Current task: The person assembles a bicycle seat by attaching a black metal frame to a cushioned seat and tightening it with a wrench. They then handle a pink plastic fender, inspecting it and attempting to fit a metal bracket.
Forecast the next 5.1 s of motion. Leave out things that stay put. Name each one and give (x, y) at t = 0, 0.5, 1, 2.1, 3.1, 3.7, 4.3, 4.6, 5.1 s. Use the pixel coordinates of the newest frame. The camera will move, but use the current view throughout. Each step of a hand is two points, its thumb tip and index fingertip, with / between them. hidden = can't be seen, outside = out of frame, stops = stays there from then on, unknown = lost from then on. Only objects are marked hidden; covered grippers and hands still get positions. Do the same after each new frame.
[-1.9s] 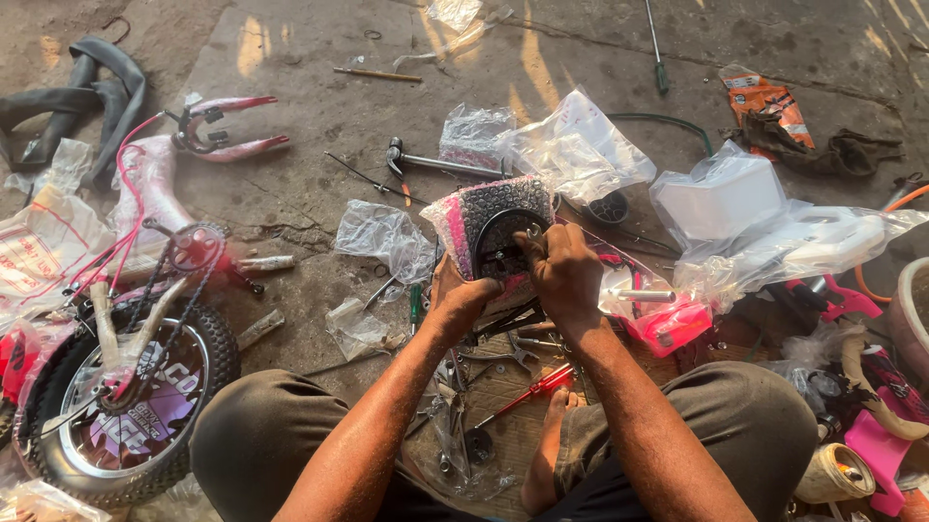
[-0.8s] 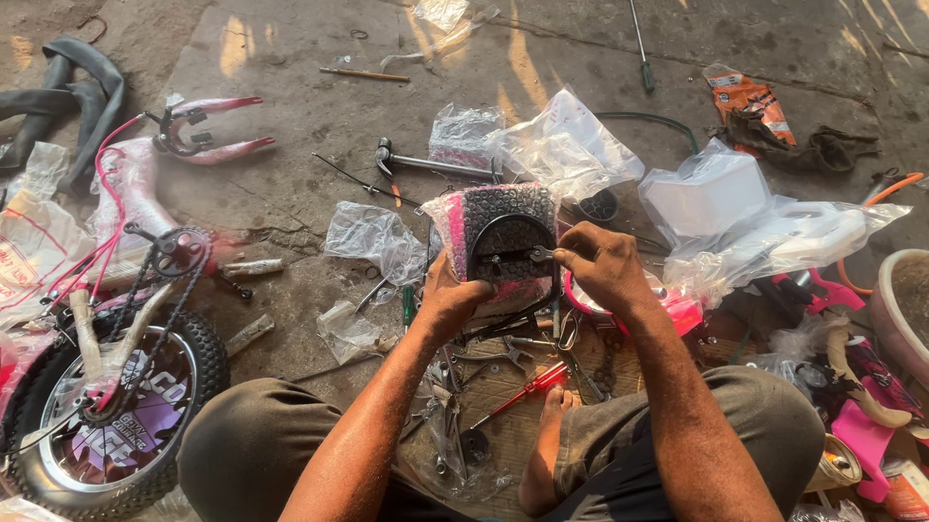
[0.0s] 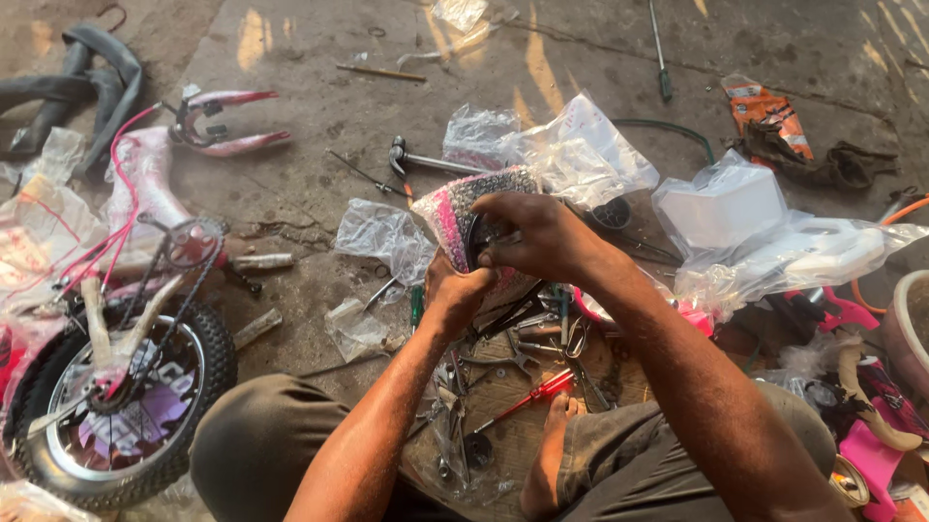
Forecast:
bubble-wrapped pink cushioned seat with black metal frame: (476, 225) (469, 233) (475, 228) (497, 244) (459, 272) (467, 270) (441, 251) (441, 245) (439, 231)
small silver wrench: (536, 253) (535, 235) (495, 262) (558, 259) hidden hidden hidden hidden (484, 294)
left hand: (494, 271)/(487, 272) (473, 260)/(454, 247) (479, 263)/(469, 248) (494, 276)/(476, 247) (392, 229)/(429, 231) (425, 244)/(442, 248) (409, 227)/(408, 227) (407, 226)/(413, 228) (431, 225)/(416, 232)
right hand: (484, 254)/(481, 213) (556, 226)/(564, 248) (498, 295)/(490, 310) (578, 257)/(593, 282) (518, 261)/(511, 278) (538, 227)/(528, 236) (464, 302)/(465, 289) (461, 288)/(474, 283) (503, 294)/(491, 285)

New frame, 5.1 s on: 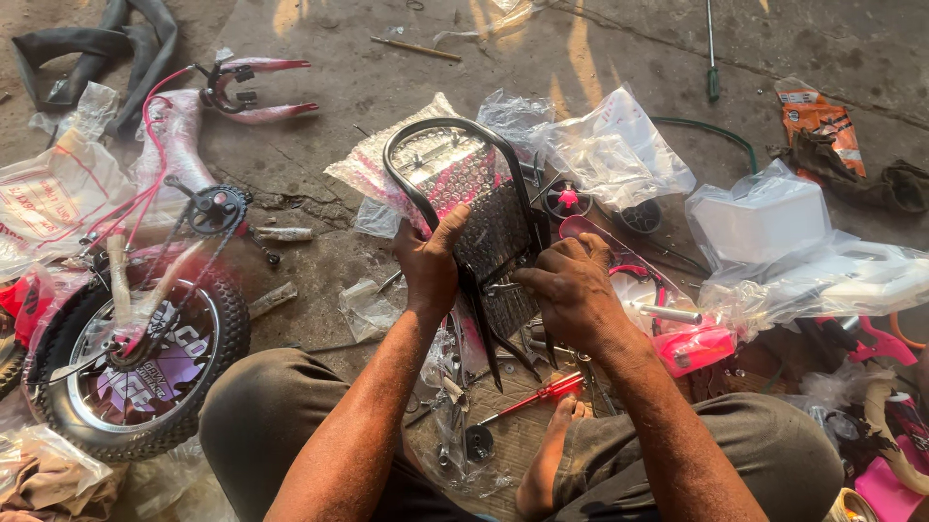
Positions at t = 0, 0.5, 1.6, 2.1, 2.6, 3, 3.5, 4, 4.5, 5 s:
bubble-wrapped pink cushioned seat with black metal frame: (467, 218) (466, 217) (456, 213) (452, 210) (452, 194) (467, 208) (474, 212) (442, 198) (458, 212) (522, 185)
small silver wrench: (508, 286) (503, 283) (481, 310) (508, 287) (501, 296) (505, 286) (494, 290) hidden hidden hidden
left hand: (461, 210)/(444, 216) (460, 209)/(444, 218) (436, 212)/(423, 206) (434, 212)/(422, 201) (442, 209)/(416, 202) (451, 214)/(434, 211) (473, 221)/(447, 228) (430, 209)/(401, 196) (437, 193)/(415, 207) (525, 244)/(510, 240)
right hand: (528, 287)/(515, 277) (520, 284)/(511, 274) (481, 362)/(474, 342) (537, 267)/(534, 290) (515, 305)/(509, 308) (521, 287)/(521, 277) (525, 290)/(520, 286) (471, 301)/(461, 307) (545, 249)/(542, 263) (591, 226)/(575, 231)

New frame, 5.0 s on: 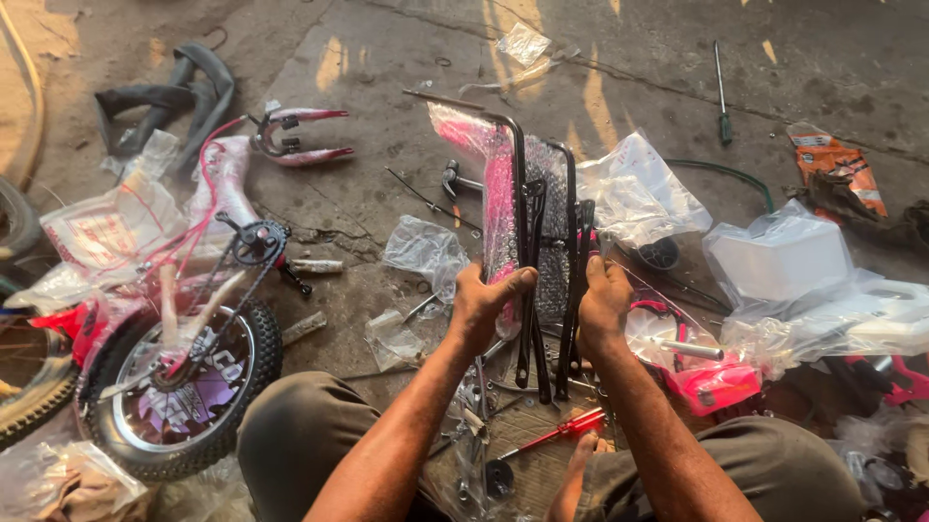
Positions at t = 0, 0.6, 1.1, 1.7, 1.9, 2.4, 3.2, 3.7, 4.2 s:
bubble-wrapped pink cushioned seat with black metal frame: (525, 218) (489, 218) (487, 204) (509, 210) (497, 194) (532, 242) (499, 307) (504, 312) (508, 312)
small silver wrench: hidden hidden hidden hidden hidden hidden (579, 286) (520, 299) hidden
left hand: (529, 273)/(515, 269) (486, 248)/(481, 251) (495, 252)/(461, 222) (522, 275)/(487, 237) (509, 262)/(472, 227) (492, 289)/(470, 237) (502, 310)/(477, 290) (500, 306)/(488, 294) (509, 290)/(503, 293)
right hand: (593, 255)/(579, 260) (574, 246)/(572, 246) (541, 249)/(550, 231) (540, 244)/(551, 248) (546, 250)/(568, 228) (594, 254)/(595, 262) (572, 291)/(579, 281) (540, 297)/(529, 292) (520, 312)/(511, 308)

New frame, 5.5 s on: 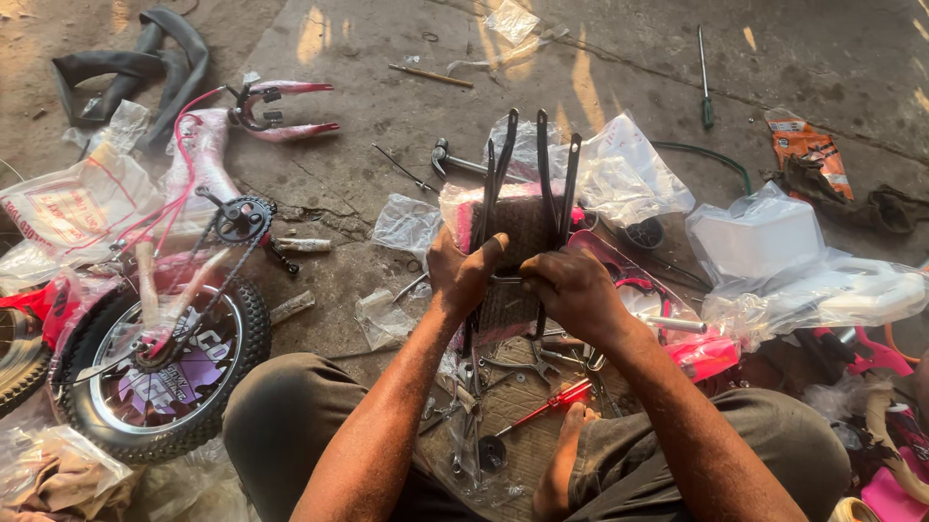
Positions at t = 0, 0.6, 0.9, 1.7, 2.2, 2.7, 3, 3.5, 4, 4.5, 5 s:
bubble-wrapped pink cushioned seat with black metal frame: (511, 254) (512, 250) (506, 250) (505, 252) (498, 247) (503, 252) (504, 257) (485, 239) (504, 250) (489, 250) (500, 252)
small silver wrench: (511, 278) (513, 272) (512, 280) (510, 285) (493, 298) (503, 283) stops
left hand: (499, 236)/(484, 229) (503, 238)/(485, 237) (495, 242)/(484, 234) (492, 242)/(475, 226) (481, 248)/(471, 239) (490, 250)/(473, 234) (499, 255)/(477, 228) (465, 231)/(451, 230) (493, 250)/(478, 228) (473, 247)/(458, 245) (484, 250)/(471, 232)
right hand: (530, 281)/(529, 271) (527, 264)/(529, 254) (527, 280)/(531, 279) (525, 285)/(526, 276) (518, 315)/(508, 310) (526, 286)/(523, 279) (523, 283)/(519, 276) (478, 316)/(468, 321) (526, 291)/(523, 273) (489, 304)/(481, 312) (523, 294)/(512, 274)

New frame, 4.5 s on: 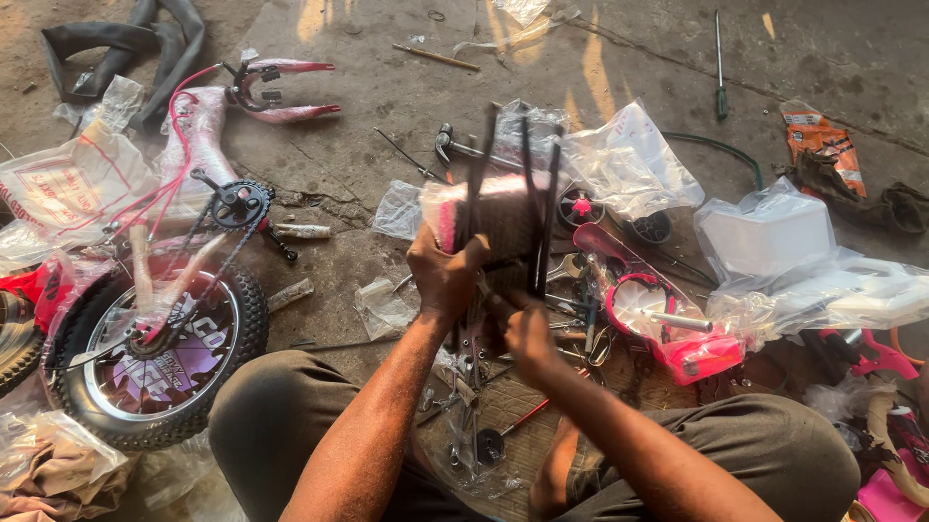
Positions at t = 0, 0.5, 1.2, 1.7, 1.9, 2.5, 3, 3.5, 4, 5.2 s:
bubble-wrapped pink cushioned seat with black metal frame: (493, 239) (506, 241) (515, 250) (497, 236) (499, 242) (509, 248) (517, 244) (588, 196) outside (910, 471)
left hand: (478, 236)/(463, 233) (489, 239)/(476, 221) (507, 254)/(493, 229) (473, 231)/(460, 233) (479, 242)/(466, 226) (488, 248)/(472, 232) (491, 252)/(475, 240) (536, 208)/(524, 193) (902, 257)/(896, 224) (890, 447)/(902, 405)
right hand: (492, 294)/(483, 302) (527, 285)/(517, 265) (533, 289)/(533, 283) (497, 300)/(485, 284) (487, 295)/(478, 294) (513, 289)/(523, 277) (531, 293)/(527, 291) (564, 255)/(559, 241) outside (835, 496)/(816, 465)

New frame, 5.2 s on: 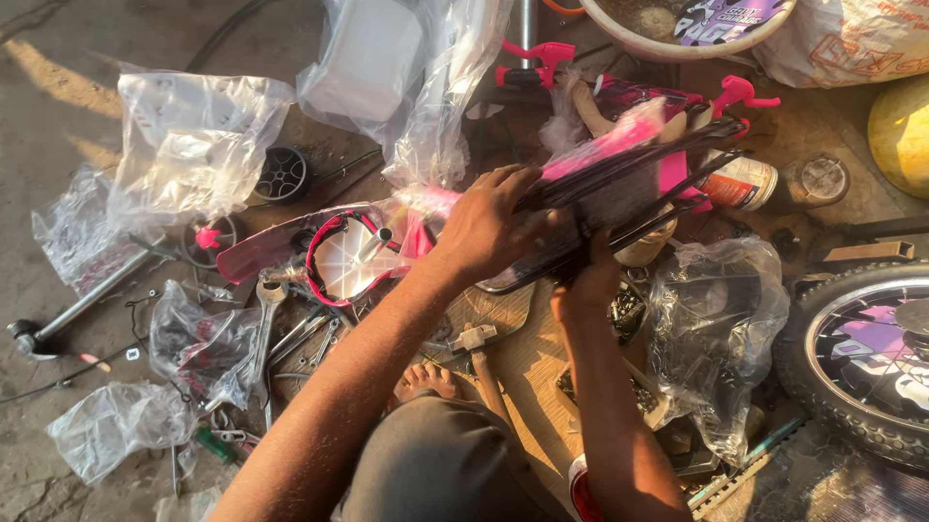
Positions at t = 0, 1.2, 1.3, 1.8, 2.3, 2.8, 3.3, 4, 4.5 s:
bubble-wrapped pink cushioned seat with black metal frame: (595, 203) (474, 332) stops
small silver wrench: hidden hidden hidden hidden hidden hidden (176, 489) (204, 427) (204, 434)
pink bicycle saddle with metal post: (353, 258) (353, 258) (353, 258) (393, 244) (125, 426) (23, 491) (83, 493) (40, 514) (53, 495)
left hand: (555, 217)/(536, 165) (188, 472)/(169, 458) (198, 475)/(182, 462) (203, 471)/(196, 463) (264, 452)/(284, 437) (54, 483)/(129, 456) (124, 469)/(184, 453) (74, 487)/(117, 464) (88, 469)/(124, 454)
right hand: (607, 234)/(584, 218) (294, 332)/(269, 332) (322, 322)/(310, 318) (407, 224)/(408, 218) (215, 422)/(200, 385) (185, 494)/(197, 466) (190, 492)/(174, 488) (211, 440)/(210, 444) (223, 432)/(211, 429)

